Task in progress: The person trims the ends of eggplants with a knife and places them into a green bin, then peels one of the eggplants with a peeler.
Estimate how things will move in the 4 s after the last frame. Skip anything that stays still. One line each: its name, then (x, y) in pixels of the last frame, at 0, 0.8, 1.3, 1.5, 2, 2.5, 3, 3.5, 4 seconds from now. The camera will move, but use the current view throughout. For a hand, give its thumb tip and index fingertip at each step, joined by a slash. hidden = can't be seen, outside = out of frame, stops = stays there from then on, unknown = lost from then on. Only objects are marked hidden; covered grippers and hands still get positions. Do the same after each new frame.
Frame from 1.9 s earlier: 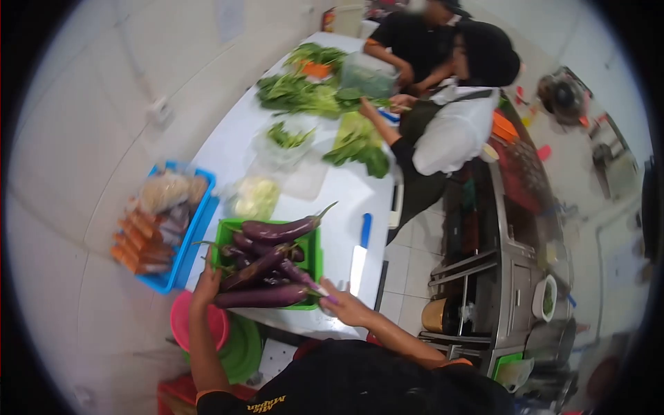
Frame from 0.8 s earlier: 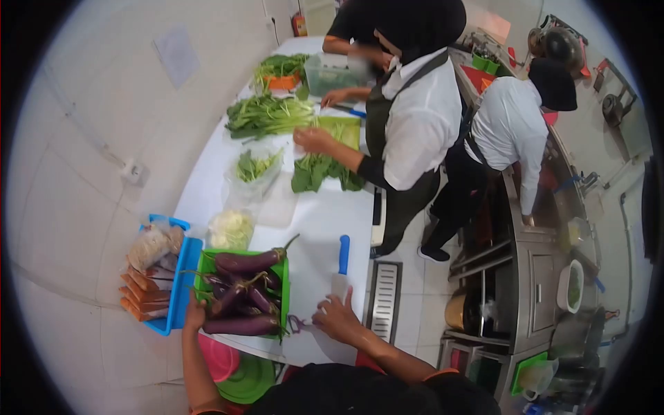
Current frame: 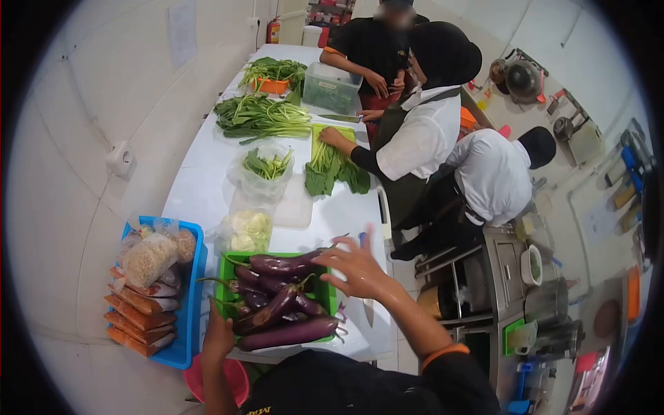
slender purple eggplant: (287, 265) (371, 187) (328, 236) (302, 247) stops
curved purple eggplant: (270, 310) (270, 310) (259, 305) (226, 312) (221, 301) (249, 280) (290, 215) (284, 226) (284, 226)
large eggplant with a brown patch: (288, 333) (288, 333) (288, 333) (288, 333) (288, 333) (307, 350) (410, 305) (395, 234) (271, 252)
left hand: (226, 320)/(213, 299) (300, 321)/(289, 290) (272, 319)/(268, 300) (184, 293)/(213, 286) (184, 270)/(206, 265) (217, 249)/(240, 242) (322, 225)/(318, 209) (330, 271)/(332, 223) (252, 244)/(255, 228)
right hand: (329, 280)/(318, 259) (378, 223)/(384, 188) (336, 258)/(336, 235) (316, 257)/(308, 240) (329, 338)/(350, 334) (326, 359)/(328, 346) (458, 286)/(433, 281) (442, 212)/(418, 206) (313, 262)/(300, 249)

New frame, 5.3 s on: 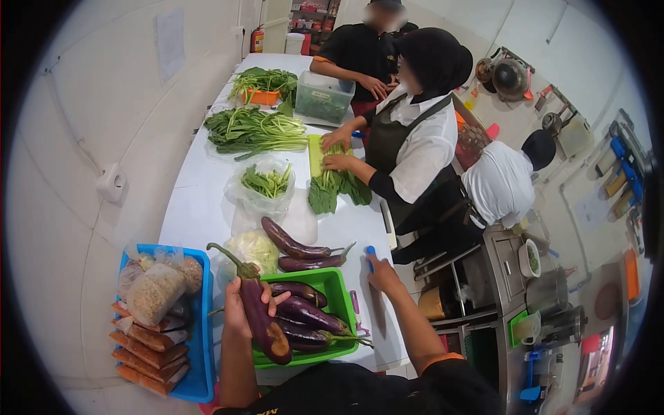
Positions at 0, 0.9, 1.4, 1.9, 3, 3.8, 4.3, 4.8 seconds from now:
blue-handled knife: (376, 288) (413, 331) (402, 316) (326, 274) (330, 293) (327, 270) (359, 281) (349, 274)
large eggplant with a brown patch: (262, 316) (275, 331) (300, 339) (287, 345) (288, 346) (296, 342) (295, 345) (292, 339)
left hand: (233, 275)/(259, 269) (256, 286)/(282, 295) (306, 292)/(318, 310) (301, 303)/(316, 319) (308, 310)/(319, 319) (315, 314)/(322, 316) (317, 310)/(322, 310) (303, 305)/(312, 300)
right hand: (369, 273)/(369, 260) (436, 336)/(433, 327) (395, 343)/(398, 337) (314, 318)/(321, 303) (325, 319)/(322, 305) (330, 316)/(331, 299) (341, 305)/(345, 289) (337, 297)/(340, 287)

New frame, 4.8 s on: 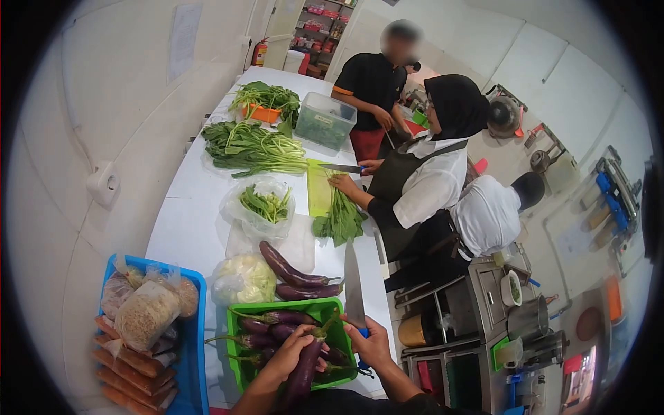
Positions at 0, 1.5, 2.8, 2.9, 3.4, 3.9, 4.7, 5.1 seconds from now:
blue-handled knife: (356, 306) (331, 328) (343, 332) (342, 331) (335, 338) (351, 330) (347, 273) (366, 307)
large eggplant with a brown patch: (304, 370) (315, 373) (297, 342) (298, 342) (296, 347) (287, 356) (304, 370) (304, 378)
left hand: (309, 336)/(317, 330) (332, 354)/(332, 351) (316, 340)/(304, 322) (318, 340)/(306, 323) (312, 343)/(298, 328) (296, 346)/(291, 327) (332, 382)/(337, 351) (310, 385)/(307, 356)
right hand: (344, 328)/(346, 318) (345, 345)/(337, 325) (372, 353)/(365, 341) (373, 356)/(366, 344) (369, 357)/(360, 347) (353, 347)/(345, 335) (344, 295)/(348, 278) (363, 331)/(362, 316)

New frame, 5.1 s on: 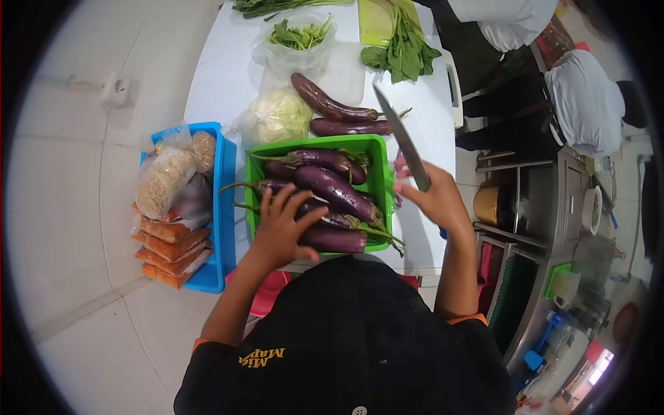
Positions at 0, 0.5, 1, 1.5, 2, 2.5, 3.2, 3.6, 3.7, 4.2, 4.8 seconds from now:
blue-handled knife: (409, 154) (409, 207) (359, 209) (364, 214) (334, 209) (328, 192) (396, 185) (386, 134) (384, 131) (396, 55) (363, 199)
plump purple eggplant: (332, 189) (338, 199) (273, 229) (299, 231) (255, 224) (269, 222) (262, 210) (300, 211) (305, 208) (334, 215) (334, 215)
dark purple eggplant: (330, 218) (330, 218) (330, 218) (330, 218) (330, 218) (330, 218) (330, 218) (330, 218) (317, 196) (199, 265) (304, 217)
left hand: (321, 250)/(323, 211) (353, 216)/(355, 182) (315, 205)/(307, 184) (332, 211)/(314, 193) (286, 197)/(272, 182) (295, 200)/(283, 185) (280, 208)/(269, 174) (338, 230)/(335, 197) (333, 220)/(325, 192) (352, 160)/(345, 126) (338, 196)/(328, 187)
right hand: (399, 188)/(403, 166) (396, 238)/(402, 227) (378, 242)/(380, 228) (382, 245)/(384, 240) (355, 230)/(358, 228) (347, 219)/(351, 217) (394, 210)/(395, 204) (380, 162)/(390, 147) (386, 160)/(394, 148) (380, 118)/(385, 89) (387, 228)/(389, 221)

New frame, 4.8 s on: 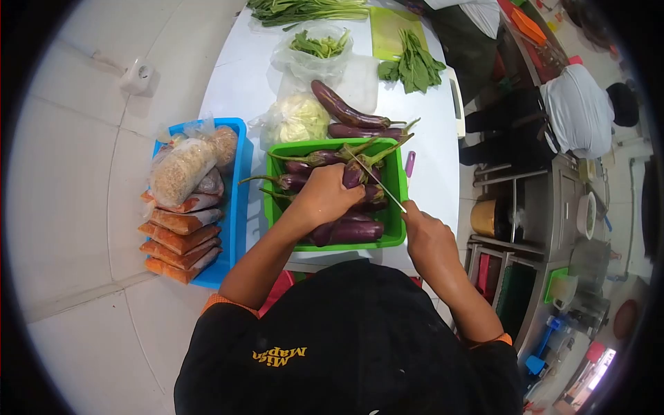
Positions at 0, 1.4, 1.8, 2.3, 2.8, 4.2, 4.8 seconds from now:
blue-handled knife: (386, 191) (431, 194) (451, 176) (401, 153) (386, 191) (392, 185) (361, 176)
dark purple eggplant: (338, 200) (351, 195) stops
long-stemmed purple eggplant: (330, 159) (345, 163) (345, 151) (359, 191) (323, 211) (308, 214) (313, 219)
left hand: (362, 188)/(352, 181) (324, 176)/(324, 148) (320, 160)/(331, 137) (355, 167)/(375, 165) (340, 194)/(337, 184) (319, 204)/(322, 187) (335, 222)/(330, 203)
right hand: (408, 218)/(409, 212) (419, 206)/(418, 196) (426, 199)/(427, 174) (383, 160)/(372, 145) (408, 221)/(409, 208) (397, 210)/(395, 207) (358, 203)/(357, 191)

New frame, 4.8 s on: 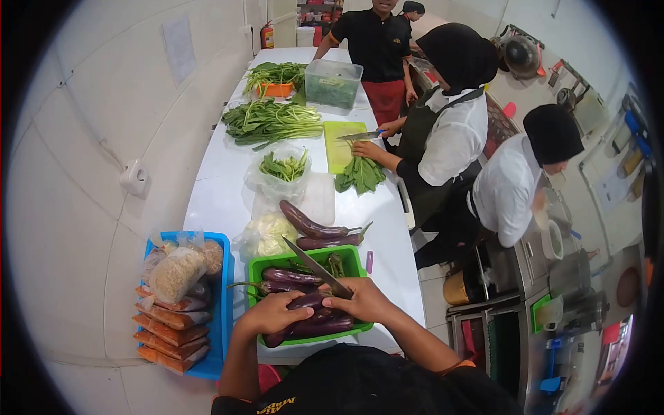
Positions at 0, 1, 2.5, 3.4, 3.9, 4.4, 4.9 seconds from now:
blue-handled knife: (327, 277) (413, 263) (394, 272) (333, 285) (332, 269) (437, 306) (461, 308)
curved purple eggplant: (308, 225) (308, 225) (313, 267) (293, 299) (292, 299) hidden hidden
long-stemmed purple eggplant: (294, 314) (286, 269) stops
left hand: (312, 314)/(306, 301) (279, 290)/(266, 265) (333, 273)/(316, 253) (319, 296)/(305, 286) (329, 290)/(314, 278) (354, 248)/(348, 235) (356, 219)/(341, 227)
right hand: (328, 297)/(326, 289) (402, 282)/(401, 278) (391, 279)/(391, 257) (363, 307)/(362, 301) (354, 291)/(354, 283) (434, 308)/(430, 309) (463, 302)/(457, 303)

